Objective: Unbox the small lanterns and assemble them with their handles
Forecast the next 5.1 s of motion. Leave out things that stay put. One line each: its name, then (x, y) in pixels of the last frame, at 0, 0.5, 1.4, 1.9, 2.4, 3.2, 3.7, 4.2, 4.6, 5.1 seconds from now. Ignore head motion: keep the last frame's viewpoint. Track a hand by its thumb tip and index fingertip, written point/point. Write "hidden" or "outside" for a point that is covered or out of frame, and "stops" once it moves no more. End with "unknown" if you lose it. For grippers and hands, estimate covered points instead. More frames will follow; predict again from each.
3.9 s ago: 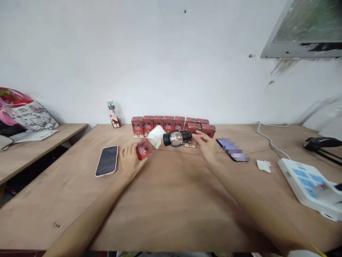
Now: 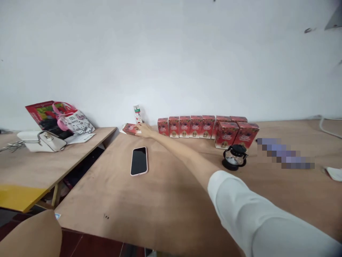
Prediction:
small black lantern: (234, 157) (234, 157) (202, 154) (192, 155) (190, 157) (190, 157) (184, 159) (196, 170) (196, 171) (193, 167)
thin wire handle: hidden hidden hidden (208, 154) (207, 157) (216, 155) (228, 157) (231, 158) stops
small white battery cover: hidden hidden hidden hidden hidden hidden (177, 155) (201, 172) (200, 172) (195, 167)
right hand: (137, 135)/(135, 128) (171, 140)/(166, 136) (200, 159)/(201, 149) (208, 157)/(206, 161) (206, 159)/(205, 163) (217, 153)/(215, 157) (226, 156)/(228, 160) (209, 172)/(208, 172) (217, 164)/(212, 166) (215, 153)/(214, 156)

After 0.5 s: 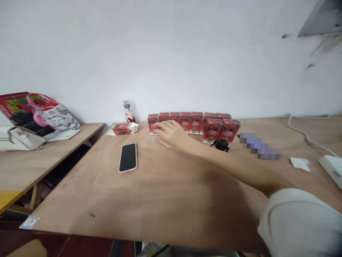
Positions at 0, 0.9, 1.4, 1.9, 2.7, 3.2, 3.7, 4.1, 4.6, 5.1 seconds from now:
small black lantern: (221, 146) (189, 149) (180, 151) (178, 153) (178, 152) (172, 155) (183, 164) (183, 166) (181, 163) (183, 165)
thin wire handle: hidden hidden (195, 149) (194, 152) (202, 151) (212, 152) (215, 153) stops
small white battery cover: hidden hidden hidden hidden hidden (166, 151) (188, 167) (186, 167) (183, 162) (186, 166)
right hand: (159, 137)/(155, 133) (187, 155)/(188, 145) (194, 153)/(193, 156) (192, 154)/(192, 158) (203, 148)/(201, 152) (211, 151)/(213, 155) (195, 167)/(193, 166) (202, 159)/(198, 160) (201, 148)/(200, 152) (189, 168)/(188, 167)

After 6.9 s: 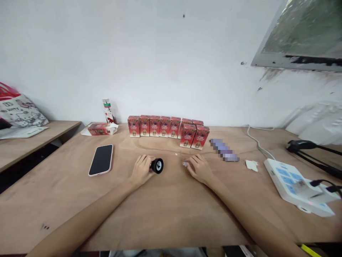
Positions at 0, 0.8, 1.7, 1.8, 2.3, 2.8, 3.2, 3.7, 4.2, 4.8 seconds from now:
small black lantern: (156, 166) (162, 165) (161, 162) (161, 163) (161, 162) (160, 162) (160, 162) (165, 159) (175, 154) (164, 140)
left hand: (156, 166)/(156, 160) (164, 167)/(163, 159) (162, 165)/(160, 160) (162, 166)/(161, 160) (163, 166)/(161, 158) (163, 166)/(160, 160) (163, 166)/(160, 159) (165, 164)/(162, 156) (173, 157)/(174, 147) (169, 148)/(170, 148)
right hand: (188, 163)/(186, 164) (168, 165)/(165, 165) (167, 163)/(164, 163) (167, 163)/(165, 163) (169, 161)/(165, 161) (169, 161)/(166, 161) (169, 160)/(167, 161) (171, 157)/(171, 158) (175, 153)/(176, 154) (176, 161)/(173, 157)

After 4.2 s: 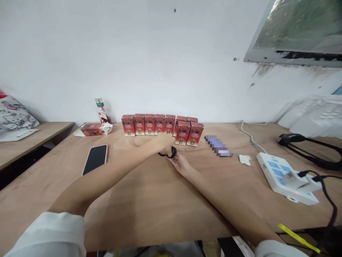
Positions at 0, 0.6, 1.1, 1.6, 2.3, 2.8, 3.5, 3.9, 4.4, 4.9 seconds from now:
small black lantern: (168, 152) (158, 138) (162, 143) stops
red lantern box: (182, 133) (182, 133) (182, 133) (181, 134) (178, 132) (155, 165) (150, 164) (148, 163) (151, 164) (109, 135)
left hand: (168, 155)/(169, 145) (165, 146)/(166, 147) (167, 153)/(177, 150) (154, 164)/(157, 164) (155, 160)/(149, 163) (142, 158)/(143, 158) (146, 161)/(146, 158) (142, 158)/(144, 157) (146, 167)/(143, 157) (109, 140)/(88, 139)
right hand: (170, 151)/(172, 152) (171, 159)/(168, 155) (169, 161)/(163, 160) (182, 129)/(181, 124) (183, 137)/(187, 123) (172, 161)/(171, 154) (167, 162)/(166, 153) (174, 162)/(166, 162) (166, 161)/(165, 164) (173, 129)/(173, 132)

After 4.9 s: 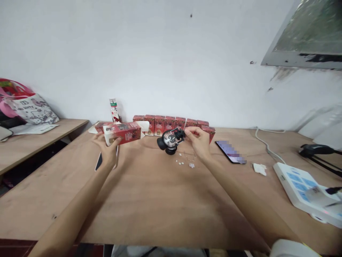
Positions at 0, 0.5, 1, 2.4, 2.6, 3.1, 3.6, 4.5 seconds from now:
red lantern box: (123, 133) (134, 147) (149, 159) (100, 129) (103, 131) (103, 134) stops
small black lantern: (171, 138) (157, 147) (156, 145) (156, 145) (156, 145) (155, 146) (159, 155) (158, 161)
thin wire handle: (185, 126) hidden hidden hidden hidden hidden hidden (174, 156)
left hand: (122, 138)/(103, 135) (139, 153)/(131, 140) (149, 163)/(147, 152) (107, 130)/(110, 127) (106, 134)/(109, 130) (121, 141)/(120, 134) unknown
right hand: (184, 131)/(184, 134) (160, 136)/(158, 139) (158, 155)/(159, 162) (172, 148)/(165, 146) (168, 147)/(163, 143) (157, 152)/(149, 144) (157, 162)/(158, 166) (175, 156)/(175, 160)

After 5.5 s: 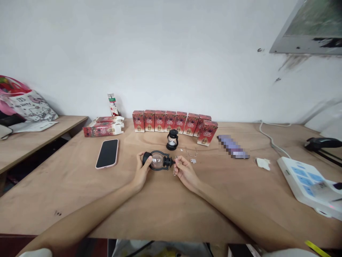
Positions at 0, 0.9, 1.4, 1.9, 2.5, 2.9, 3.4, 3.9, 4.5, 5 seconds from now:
small black lantern: (158, 161) (155, 161) (154, 160) (154, 160) (153, 166) (157, 169) (155, 165) (156, 164) (158, 173) (156, 167)
thin wire handle: (175, 162) (197, 151) (203, 153) (197, 153) (197, 154) (197, 154) (197, 154) (197, 154) (197, 154) hidden
small white battery cover: hidden hidden hidden hidden (155, 166) (160, 170) (159, 165) (160, 164) (162, 174) (189, 158)
left hand: (152, 157)/(146, 156) (147, 155)/(144, 157) (146, 155)/(144, 156) (147, 155)/(143, 156) (157, 165)/(157, 157) (155, 168)/(161, 160) (152, 166)/(158, 156) (152, 166)/(159, 155) (158, 171)/(162, 165) (152, 166)/(159, 158)
right hand: (175, 160)/(177, 163) (199, 150)/(199, 154) (204, 152)/(204, 157) (198, 154)/(197, 155) (161, 168)/(158, 168) (163, 172)/(160, 175) (183, 148)/(183, 152) (180, 154)/(175, 152) (163, 171)/(164, 174) (190, 154)/(190, 157)

